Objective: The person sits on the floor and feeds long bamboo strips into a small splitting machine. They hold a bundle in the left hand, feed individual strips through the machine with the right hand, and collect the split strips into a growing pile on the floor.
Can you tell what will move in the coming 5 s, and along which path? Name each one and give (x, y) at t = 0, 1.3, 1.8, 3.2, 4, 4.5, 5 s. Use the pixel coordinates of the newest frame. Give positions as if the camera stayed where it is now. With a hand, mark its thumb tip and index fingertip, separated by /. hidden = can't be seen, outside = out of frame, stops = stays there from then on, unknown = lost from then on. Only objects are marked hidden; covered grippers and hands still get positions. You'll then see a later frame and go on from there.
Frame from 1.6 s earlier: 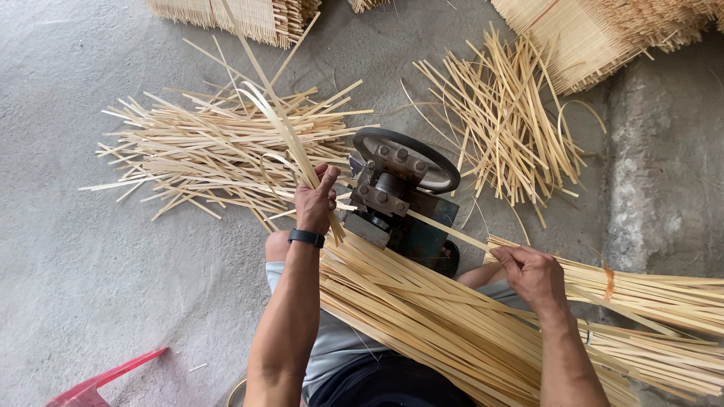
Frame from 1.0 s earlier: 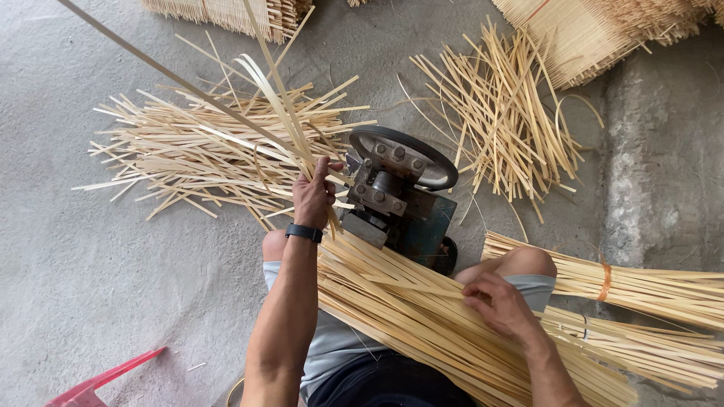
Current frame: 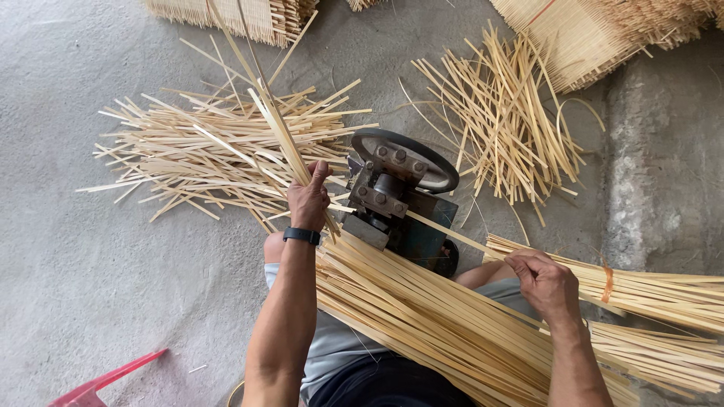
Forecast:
handful of split bamboo strips: (287, 145) (293, 145) (305, 138) (291, 147) (291, 147) (289, 148) (298, 148)
long bamboo strip: hidden (532, 271) (291, 177) hidden hidden hidden hidden
long bamboo strip: hidden hidden hidden hidden (550, 278) (542, 291) (510, 262)
left hand: (321, 162)/(325, 163) (329, 168)/(328, 165) (332, 158)/(335, 158) (323, 166)/(324, 165) (324, 168)/(326, 168) (322, 171)/(323, 169) (332, 172)/(330, 170)
right hand: (509, 258)/(509, 256) (509, 263)/(511, 260) (459, 295)/(460, 289) (460, 268)/(463, 262) (533, 276)/(541, 269) (520, 290)/(523, 282) (480, 264)/(484, 248)

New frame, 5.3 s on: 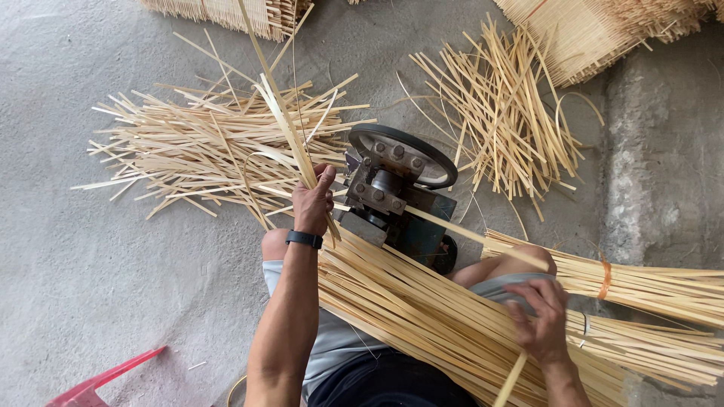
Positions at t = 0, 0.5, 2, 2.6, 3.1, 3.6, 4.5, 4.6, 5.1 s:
handful of split bamboo strips: (294, 142) (286, 144) (295, 145) (292, 145) (293, 142) (296, 134) (273, 146) (272, 142) (279, 146)
long bamboo strip: (515, 373) (540, 337) hidden hidden hidden hidden hidden hidden hidden
long bamboo strip: hidden hidden hidden (531, 271) (530, 264) (214, 88) hidden hidden hidden
long bamboo strip: hidden hidden hidden hidden hidden (479, 288) (455, 232) (444, 224) hidden
left hand: (330, 169)/(328, 168) (322, 170)/(322, 168) (328, 171)/(327, 169) (326, 172)/(326, 169) (332, 170)/(326, 167) (323, 155)/(336, 163) (289, 159)/(307, 164) (293, 158)/(307, 162) (295, 158)/(304, 173)
right hand: (511, 302)/(509, 291) (519, 348)/(514, 369) (454, 275)/(457, 270) (540, 277)/(546, 274) (502, 258)/(507, 251) (463, 281)/(465, 277) (442, 266)/(447, 252) (441, 276)/(444, 265) (462, 290)/(465, 281)

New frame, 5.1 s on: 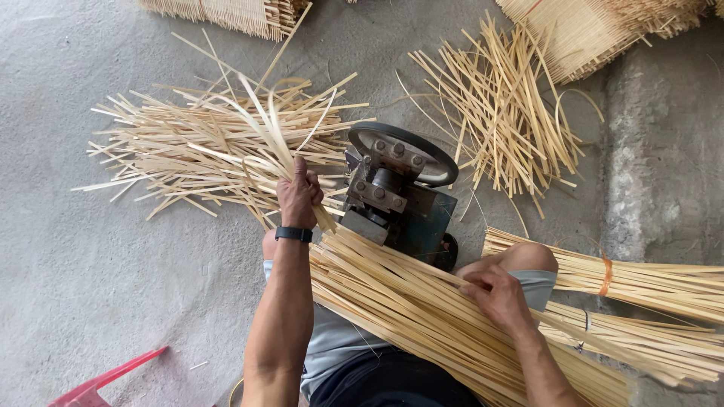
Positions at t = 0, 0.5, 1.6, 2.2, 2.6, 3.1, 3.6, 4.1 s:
handful of split bamboo strips: (279, 145) (277, 144) (269, 138) (275, 146) (293, 138) (282, 140) (286, 143) (287, 144)
long bamboo strip: (503, 301) (547, 269) (136, 81) hidden hidden hidden hidden hidden
long bamboo strip: hidden hidden (507, 284) (502, 247) (322, 177) hidden hidden hidden
long bamboo strip: hidden hidden hidden hidden hidden (539, 266) (455, 225) hidden
left hand: (296, 157)/(305, 171) (304, 160)/(315, 166) (297, 147)/(310, 151) (310, 156)/(313, 156) (323, 154)/(330, 158) (311, 156)/(319, 160) (319, 158)/(322, 160) (319, 158)/(322, 160)
right hand: (463, 288)/(466, 279) (548, 271)/(554, 269) (490, 285)/(488, 281) (486, 246)/(492, 239) (468, 272)/(473, 261) (539, 273)/(542, 269) (456, 262)/(462, 249) (461, 283)/(464, 280)

